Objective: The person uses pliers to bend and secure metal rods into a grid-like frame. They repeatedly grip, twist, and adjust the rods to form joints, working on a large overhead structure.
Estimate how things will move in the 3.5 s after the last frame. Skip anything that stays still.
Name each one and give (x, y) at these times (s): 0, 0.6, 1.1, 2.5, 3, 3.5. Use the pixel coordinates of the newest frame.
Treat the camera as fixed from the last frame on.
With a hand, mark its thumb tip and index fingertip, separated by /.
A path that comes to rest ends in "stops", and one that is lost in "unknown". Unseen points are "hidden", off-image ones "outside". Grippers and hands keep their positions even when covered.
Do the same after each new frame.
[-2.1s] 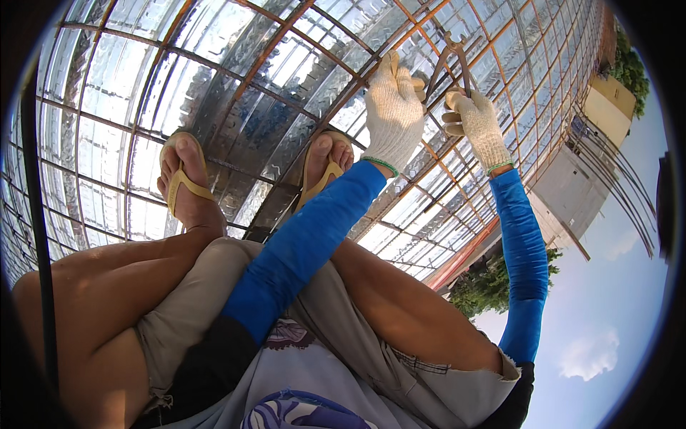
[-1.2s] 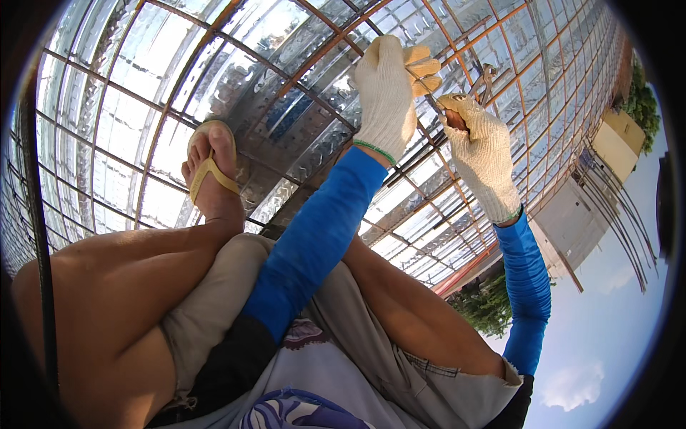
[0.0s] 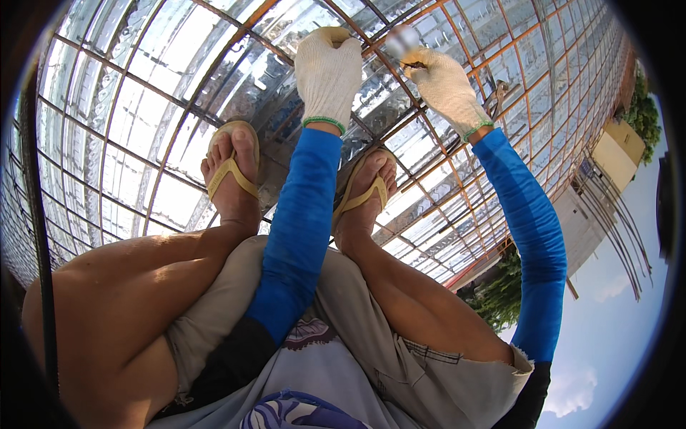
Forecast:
left hand: (353, 41)/(348, 38) (364, 43)/(358, 40) (370, 48)/(368, 34) (365, 43)/(361, 37) (372, 59)/(376, 48) (375, 53)/(375, 49)
right hand: (415, 70)/(404, 63) (388, 59)/(398, 56) (379, 66)/(385, 62) (407, 72)/(410, 62) (374, 80)/(384, 72) (387, 97)/(380, 72)

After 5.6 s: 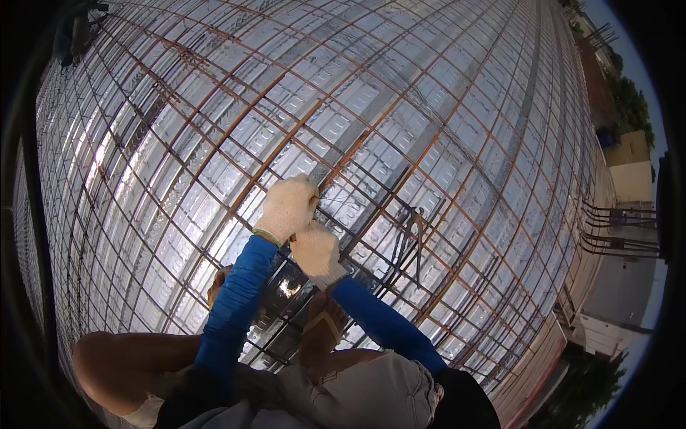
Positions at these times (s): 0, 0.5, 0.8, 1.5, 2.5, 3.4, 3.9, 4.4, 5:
metal pincer pliers: (411, 231) (411, 231) (411, 231) (411, 231) (448, 238) (330, 242) (328, 236) (319, 229) (321, 227)
thin tie wire: (322, 206) (359, 186) hidden hidden hidden (307, 217) stops
left hand: (317, 204)/(315, 203) (352, 191)/(347, 188) (375, 205)/(369, 198) (303, 227)/(298, 220) (350, 261)/(352, 267) (333, 259)/(337, 275) (331, 245)/(341, 257) (326, 224)/(341, 246) (327, 221)/(339, 248)
right hand: (298, 236)/(305, 233) (318, 231)/(311, 214) (325, 225)/(318, 212) (310, 219)/(305, 213) (440, 254)/(457, 246) (338, 250)/(344, 240) (339, 250)/(342, 232) (341, 259)/(342, 235) (350, 252)/(352, 235)

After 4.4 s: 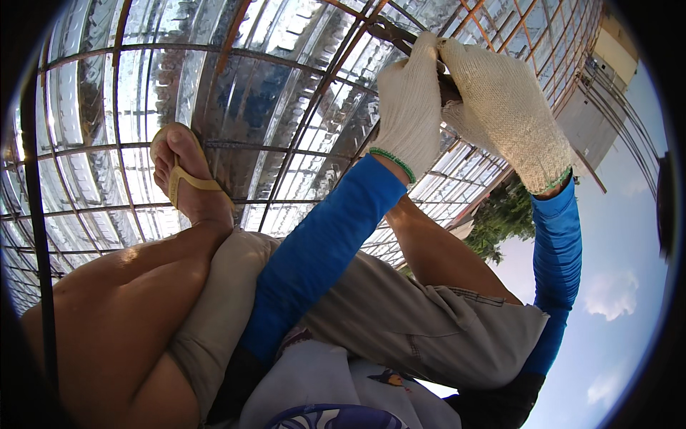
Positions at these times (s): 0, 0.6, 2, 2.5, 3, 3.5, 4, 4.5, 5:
metal pincer pliers: (407, 45) (405, 42) (418, 52) (418, 49) (411, 47) (430, 56) stops
left hand: (434, 44)/(450, 74) (432, 40)/(450, 79) (436, 39)/(445, 65) (432, 31)/(441, 57) (435, 36)/(445, 61) (411, 25)/(427, 46) (393, 10)/(414, 32) (403, 11)/(422, 32) (407, 12)/(422, 37)
right hand: (452, 92)/(452, 59) (455, 80)/(464, 61) (456, 97)/(459, 107) (493, 127)/(504, 109) (450, 96)/(462, 76) (455, 94)/(459, 75) (442, 107)/(455, 73) (450, 96)/(452, 83) (451, 110)/(453, 104)

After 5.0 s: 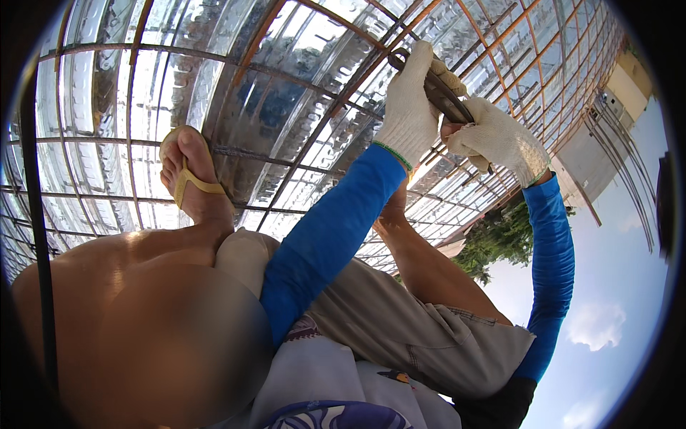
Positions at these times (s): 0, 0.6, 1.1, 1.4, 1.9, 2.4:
right hand: (452, 142)/(455, 136) (458, 119)/(466, 103) (468, 128)/(476, 110) (471, 119)/(478, 103) (459, 133)/(464, 126) (445, 135)/(456, 117)

